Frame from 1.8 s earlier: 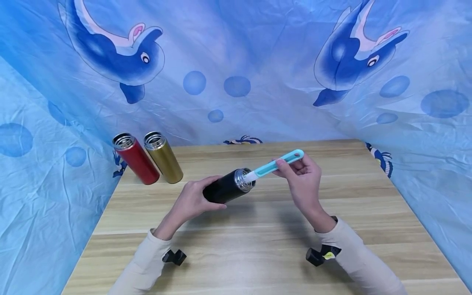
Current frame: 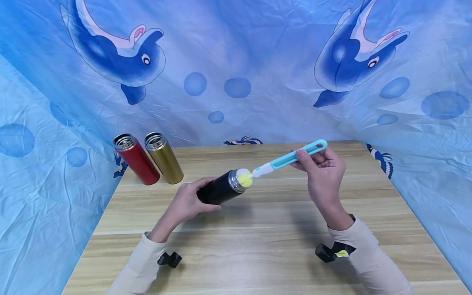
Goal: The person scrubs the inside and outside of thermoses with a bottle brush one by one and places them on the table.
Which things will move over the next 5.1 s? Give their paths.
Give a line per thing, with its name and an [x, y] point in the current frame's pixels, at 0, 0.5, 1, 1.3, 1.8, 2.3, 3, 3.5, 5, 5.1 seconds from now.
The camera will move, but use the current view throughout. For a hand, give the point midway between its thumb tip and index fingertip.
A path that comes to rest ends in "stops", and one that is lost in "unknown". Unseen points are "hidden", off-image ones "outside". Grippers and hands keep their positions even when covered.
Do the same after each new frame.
black thermos: [222, 188] [220, 189] [218, 189] [218, 189] [216, 188] [216, 189] [214, 190] stops
sponge bottle brush with teal handle: [272, 166] [273, 165] [274, 165] [275, 164] [277, 164] [279, 163] [280, 165] [280, 165] [286, 165] [287, 165]
left hand: [214, 194] [213, 195] [211, 195] [210, 195] [209, 193] [209, 194] [208, 195] stops
right hand: [298, 151] [299, 150] [300, 150] [302, 150] [303, 147] [307, 147] [309, 150] [310, 150] [319, 151] [321, 151]

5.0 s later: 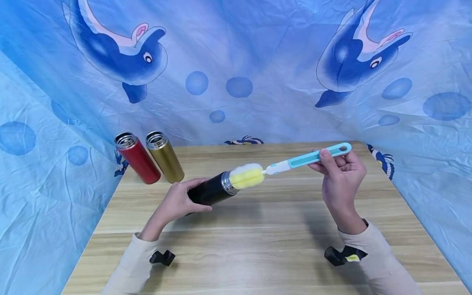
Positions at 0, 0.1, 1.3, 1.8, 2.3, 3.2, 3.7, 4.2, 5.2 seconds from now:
sponge bottle brush with teal handle: [288, 165] [289, 165] [287, 166] [288, 163] [288, 158] [292, 153] [294, 156] [294, 163] [297, 168]

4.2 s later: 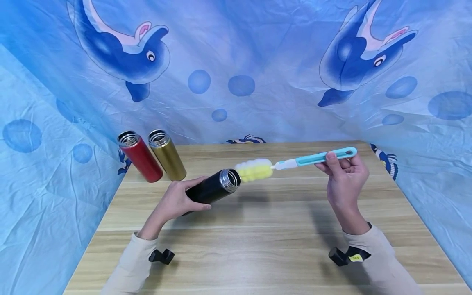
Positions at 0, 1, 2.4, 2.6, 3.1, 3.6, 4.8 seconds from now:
black thermos: [211, 189] [208, 188] [217, 199] [219, 199] [228, 201] [229, 201] [224, 192]
sponge bottle brush with teal handle: [296, 163] [298, 168] [307, 158] [304, 155] [291, 149] [283, 151] [279, 176]
left hand: [205, 193] [204, 190] [213, 195] [214, 194] [220, 194] [221, 192] [214, 185]
right hand: [328, 153] [333, 153] [344, 148] [341, 147] [324, 142] [316, 144] [307, 165]

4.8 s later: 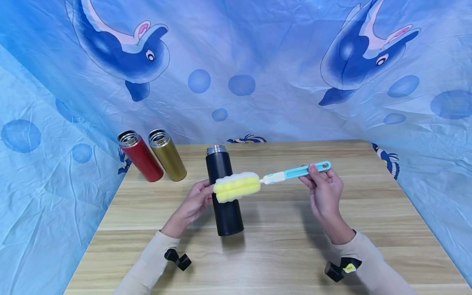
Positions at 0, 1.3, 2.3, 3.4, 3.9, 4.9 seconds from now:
sponge bottle brush with teal handle: [280, 176] [280, 196] [281, 187] [283, 177] [282, 168] [283, 160]
right hand: [309, 165] [308, 179] [311, 172] [314, 165] [313, 157] [315, 151]

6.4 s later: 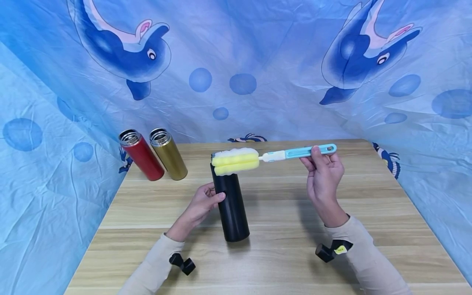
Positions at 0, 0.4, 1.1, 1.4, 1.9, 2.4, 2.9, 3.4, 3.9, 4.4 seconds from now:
black thermos: [230, 198] [230, 197] [231, 199] [230, 198] [228, 193] [224, 190] [222, 185] stops
sponge bottle brush with teal handle: [280, 155] [281, 156] [282, 157] [282, 157] [281, 162] [280, 170] [278, 178] [279, 188] [279, 196] [279, 192]
left hand: [223, 192] [223, 191] [223, 193] [223, 192] [218, 185] [214, 181] [211, 178] [211, 176] [211, 176] [213, 179]
right hand: [314, 147] [315, 148] [314, 150] [315, 150] [312, 154] [310, 161] [308, 167] [310, 175] stops

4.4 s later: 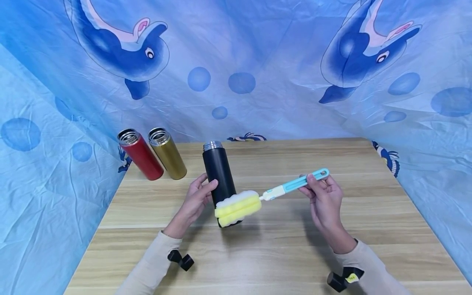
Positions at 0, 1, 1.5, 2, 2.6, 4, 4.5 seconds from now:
black thermos: [222, 184] [225, 186] [227, 188] [226, 190] [225, 192] [229, 196] [229, 194]
sponge bottle brush with teal handle: [278, 191] [280, 185] [280, 185] [281, 182] [282, 176] [283, 157] [284, 153]
left hand: [212, 179] [219, 185] [219, 188] [217, 188] [217, 189] [221, 189] [223, 190]
right hand: [308, 176] [310, 170] [310, 170] [310, 168] [312, 163] [314, 147] [318, 145]

